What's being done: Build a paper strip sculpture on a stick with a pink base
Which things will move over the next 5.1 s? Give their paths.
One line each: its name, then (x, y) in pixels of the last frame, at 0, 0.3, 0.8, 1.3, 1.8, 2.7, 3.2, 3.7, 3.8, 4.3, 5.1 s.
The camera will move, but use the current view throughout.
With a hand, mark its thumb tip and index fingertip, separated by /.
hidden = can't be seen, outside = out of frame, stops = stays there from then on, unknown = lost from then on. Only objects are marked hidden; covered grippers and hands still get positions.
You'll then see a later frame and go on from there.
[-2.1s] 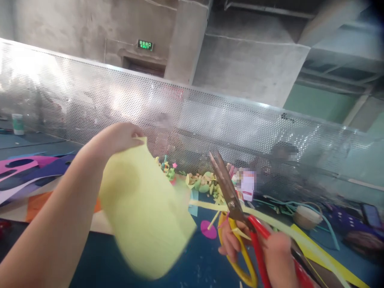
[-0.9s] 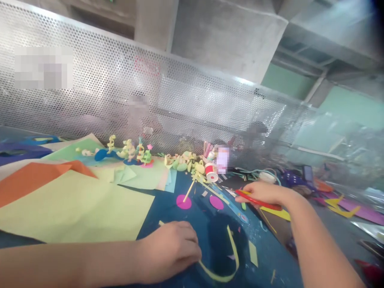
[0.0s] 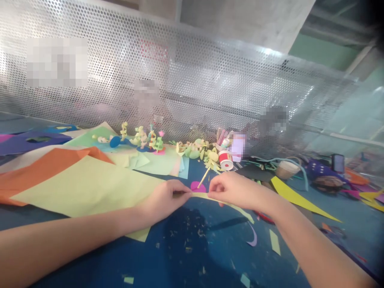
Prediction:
pale yellow paper strip: (219, 201) (230, 200) (198, 215) (189, 216) (190, 214) (207, 217) (206, 196) (199, 179) (225, 213) (187, 224) (183, 201)
left hand: (192, 194)/(194, 197) (191, 192)/(192, 196) (185, 181)/(183, 175) (183, 176)/(180, 169) (189, 184)/(186, 175) (185, 180)/(187, 170) (200, 198)/(204, 192) (190, 180)/(194, 185) (190, 181)/(192, 185) (184, 178)/(189, 177) (189, 171)/(186, 165)
right hand: (209, 195)/(213, 201) (205, 183)/(209, 190) (193, 188)/(193, 188) (190, 184)/(192, 185) (188, 184)/(191, 179) (203, 195)/(200, 194) (206, 194)/(209, 198) (205, 184)/(206, 189) (204, 181)/(206, 186) (192, 185)/(195, 187) (191, 175)/(193, 177)

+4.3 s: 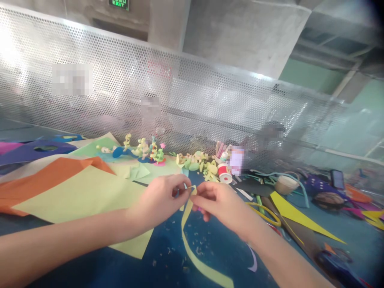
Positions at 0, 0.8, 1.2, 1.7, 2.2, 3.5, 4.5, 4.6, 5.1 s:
pale yellow paper strip: (186, 238) (183, 215) (181, 210) (174, 207) (169, 210) (165, 222) (173, 214) (170, 221) (169, 221)
left hand: (184, 192)/(189, 191) (189, 185)/(186, 179) (193, 190)/(189, 179) (189, 185)/(186, 178) (192, 189)/(190, 185) (193, 196)/(193, 194) (194, 201)/(196, 203) (194, 204)/(196, 204) (198, 201)/(195, 207)
right hand: (192, 199)/(194, 201) (191, 189)/(193, 191) (193, 184)/(196, 188) (195, 192)/(193, 190) (194, 189)/(191, 190) (195, 187)/(194, 191) (201, 193)/(202, 198) stops

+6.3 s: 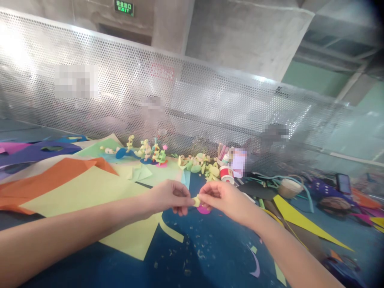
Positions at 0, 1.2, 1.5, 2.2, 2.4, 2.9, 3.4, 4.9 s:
pale yellow paper strip: (167, 229) (174, 208) (174, 211) (195, 202) (163, 217) (163, 229) (165, 229) (169, 229)
left hand: (198, 205)/(190, 206) (186, 206)/(198, 202) unknown
right hand: (197, 195)/(200, 200) (199, 197)/(202, 200) (194, 203)/(198, 204) (197, 193)/(200, 198) (196, 196)/(199, 200) (194, 202)/(197, 199) (196, 208)/(197, 207) (196, 195)/(195, 197)

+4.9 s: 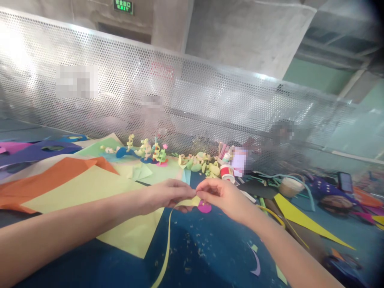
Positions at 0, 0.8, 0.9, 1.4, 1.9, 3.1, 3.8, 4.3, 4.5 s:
pale yellow paper strip: (169, 228) (168, 227) (170, 227) (200, 229) (167, 207) (155, 210) (161, 210) (162, 210) (159, 213)
left hand: (197, 196)/(197, 200) (196, 203)/(195, 204) (196, 202)/(194, 203) (193, 201)/(194, 193) (178, 212)/(191, 206) (195, 202)/(191, 201) (194, 205)/(193, 203) (194, 194)/(194, 203) (192, 193)/(193, 202)
right hand: (197, 194)/(195, 196) (194, 191)/(195, 193) (194, 189)/(194, 192) (193, 190)/(196, 193) (201, 190)/(203, 189) (192, 190)/(194, 194) stops

